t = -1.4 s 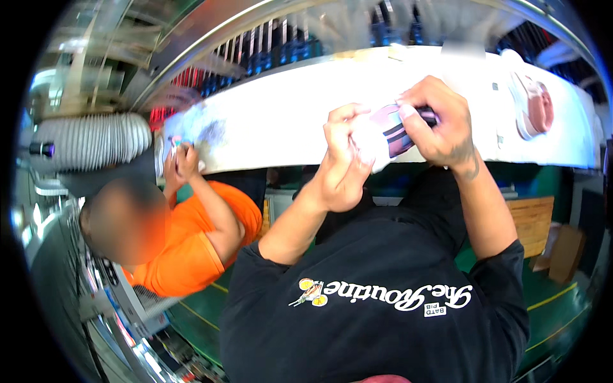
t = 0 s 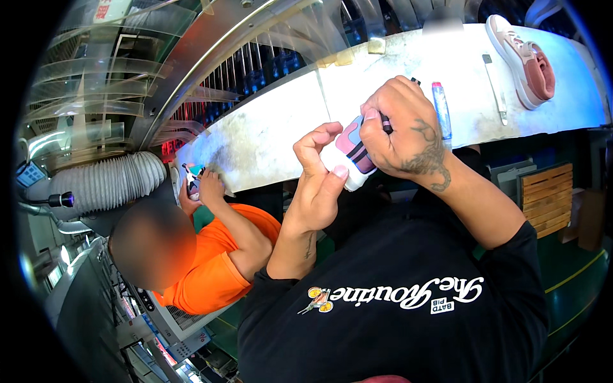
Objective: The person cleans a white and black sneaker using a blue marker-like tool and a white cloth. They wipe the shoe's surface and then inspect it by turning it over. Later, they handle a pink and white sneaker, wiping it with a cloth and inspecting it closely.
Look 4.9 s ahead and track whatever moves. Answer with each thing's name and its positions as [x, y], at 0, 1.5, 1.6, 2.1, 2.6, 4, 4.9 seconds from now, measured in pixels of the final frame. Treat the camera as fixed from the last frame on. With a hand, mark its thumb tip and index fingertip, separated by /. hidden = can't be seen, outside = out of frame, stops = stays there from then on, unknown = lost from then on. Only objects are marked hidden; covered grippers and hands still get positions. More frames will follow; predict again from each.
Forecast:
white, black and pink sneaker with teal last: [356, 151] [323, 161] [323, 159] [327, 152] [324, 151] [325, 141] [327, 143]
left hand: [342, 168]/[323, 130] [350, 213]/[314, 146] [350, 209]/[314, 144] [332, 187]/[307, 141] [333, 184]/[306, 137] [331, 163]/[302, 127] [324, 169]/[303, 128]
right hand: [374, 112]/[376, 113] [351, 189]/[341, 173] [352, 188]/[339, 169] [355, 171]/[348, 136] [355, 170]/[349, 156] [344, 163]/[345, 144] [340, 162]/[350, 112]

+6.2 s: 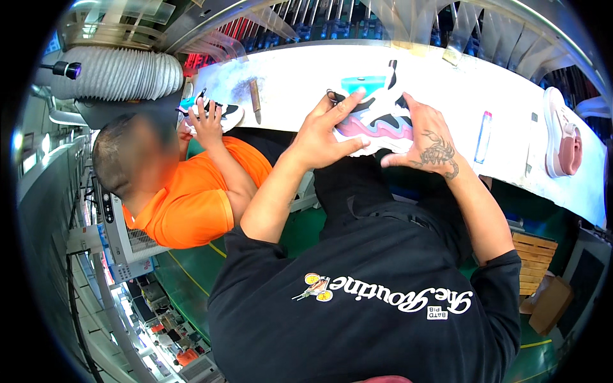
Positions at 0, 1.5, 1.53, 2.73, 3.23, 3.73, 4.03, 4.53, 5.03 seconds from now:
white, black and pink sneaker with teal last: [375, 119] [400, 105] [399, 106] [432, 119] [459, 140] [429, 111] [429, 114] [427, 116] [426, 110]
blue marker-like tool with red end: [483, 137] [483, 137] [483, 137] hidden hidden [487, 111] [482, 119] [477, 123] [475, 130]
left hand: [362, 145]/[355, 91] [362, 93]/[358, 63] [356, 90]/[360, 63] [413, 143]/[394, 81] [426, 149]/[455, 103] [413, 138]/[424, 90] [417, 146]/[423, 91] [420, 147]/[424, 93] [420, 136]/[419, 92]
right hand: [387, 154]/[407, 95] [408, 102]/[434, 86] [407, 103]/[433, 86] [484, 110]/[467, 109] [488, 110]/[495, 106] [490, 101]/[491, 94] [499, 98]/[492, 103] [498, 101]/[485, 108] [495, 113]/[480, 114]

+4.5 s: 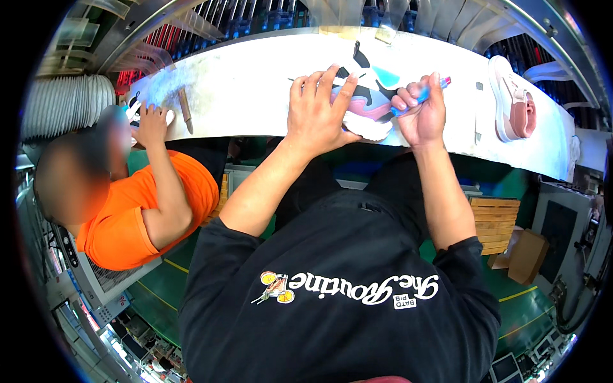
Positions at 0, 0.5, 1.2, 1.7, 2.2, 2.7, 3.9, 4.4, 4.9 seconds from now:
blue marker-like tool with red end: [418, 99] [416, 106] [412, 100] [416, 106] [414, 107] [442, 67] [398, 95] [434, 86] [435, 111]
left hand: [359, 131]/[357, 75] [358, 120]/[351, 74] [361, 122]/[351, 81] [359, 123]/[353, 81] [379, 131]/[351, 86] [376, 131]/[349, 91] [341, 119]/[320, 69] [341, 112]/[318, 79] [336, 121]/[316, 87]
right hand: [439, 74]/[426, 82] [437, 86]/[420, 89] [453, 79]/[423, 86] [457, 90]/[428, 99] [456, 91]/[427, 99] [427, 44]/[422, 65] [369, 113]/[401, 67] [411, 89]/[433, 74] [367, 115]/[386, 89]

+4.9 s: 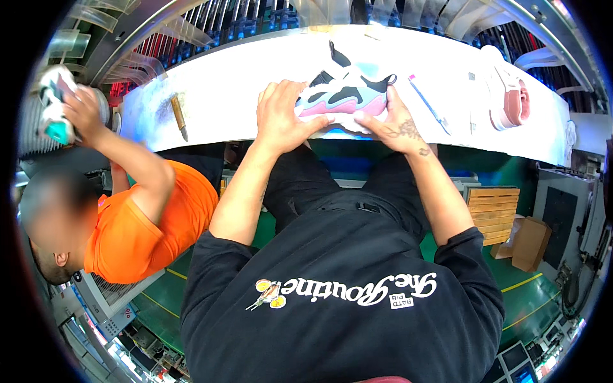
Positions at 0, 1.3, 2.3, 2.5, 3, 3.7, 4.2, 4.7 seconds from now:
white, black and pink sneaker with teal last: [343, 98] [343, 127] [315, 117] [309, 117] [261, 140] [261, 132] [334, 110] [315, 84]
left hand: [330, 120]/[308, 87] [333, 177]/[317, 85] [295, 126]/[294, 71] [291, 135]/[276, 89] [261, 171]/[243, 138] [261, 158]/[237, 127] [317, 119]/[311, 109] [287, 85]/[293, 82]
right hand: [361, 112]/[378, 85] [360, 158]/[363, 88] [330, 124]/[329, 71] [321, 120]/[323, 71] [287, 146]/[296, 106] [294, 124]/[295, 105] [373, 116]/[354, 95] [370, 92]/[338, 76]

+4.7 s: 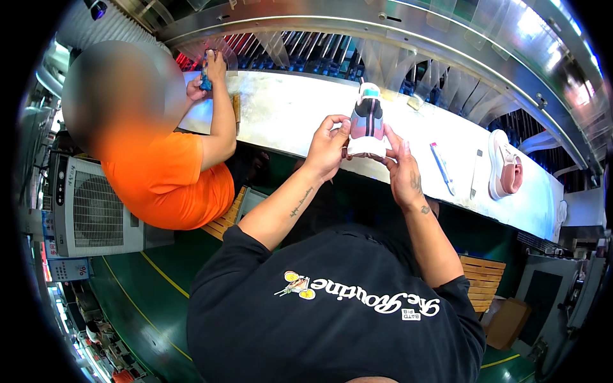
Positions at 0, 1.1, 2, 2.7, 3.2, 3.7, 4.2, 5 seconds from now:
white, black and pink sneaker with teal last: [367, 126] [385, 178] [396, 177] [376, 181] [369, 180] [366, 187] [370, 196] [365, 199]
left hand: [346, 120]/[349, 120] [337, 117]/[368, 122] [365, 138]/[379, 110] [375, 147]/[364, 93] [360, 137]/[364, 117] [349, 118]/[364, 139] [362, 126]/[370, 144] [345, 127]/[366, 142]
right hand: [406, 141]/[384, 126] [374, 223]/[407, 188] [376, 234]/[385, 195] [377, 215]/[396, 193] [372, 217]/[388, 191] [404, 171]/[394, 149] [389, 151]/[372, 147] [393, 175]/[377, 166]

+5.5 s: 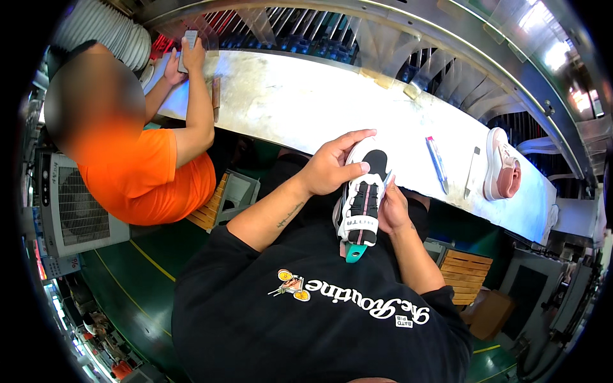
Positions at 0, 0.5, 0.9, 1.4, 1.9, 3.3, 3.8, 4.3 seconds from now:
white, black and pink sneaker with teal last: [362, 195] [364, 205] [366, 199] [360, 207] [343, 200] [331, 201] [333, 205] [336, 197]
left hand: [365, 169]/[375, 135] [367, 176]/[368, 144] [370, 199]/[346, 153] [366, 191]/[365, 163] [339, 177]/[341, 148] [322, 170]/[332, 152] [323, 191]/[320, 145] [324, 173]/[325, 150]
right hand: [392, 174]/[366, 169] [389, 176]/[365, 171] [378, 178]/[355, 165] [381, 178]/[355, 166] [372, 178]/[348, 172] [347, 216]/[355, 177] [351, 230]/[370, 176] [351, 220]/[363, 174]

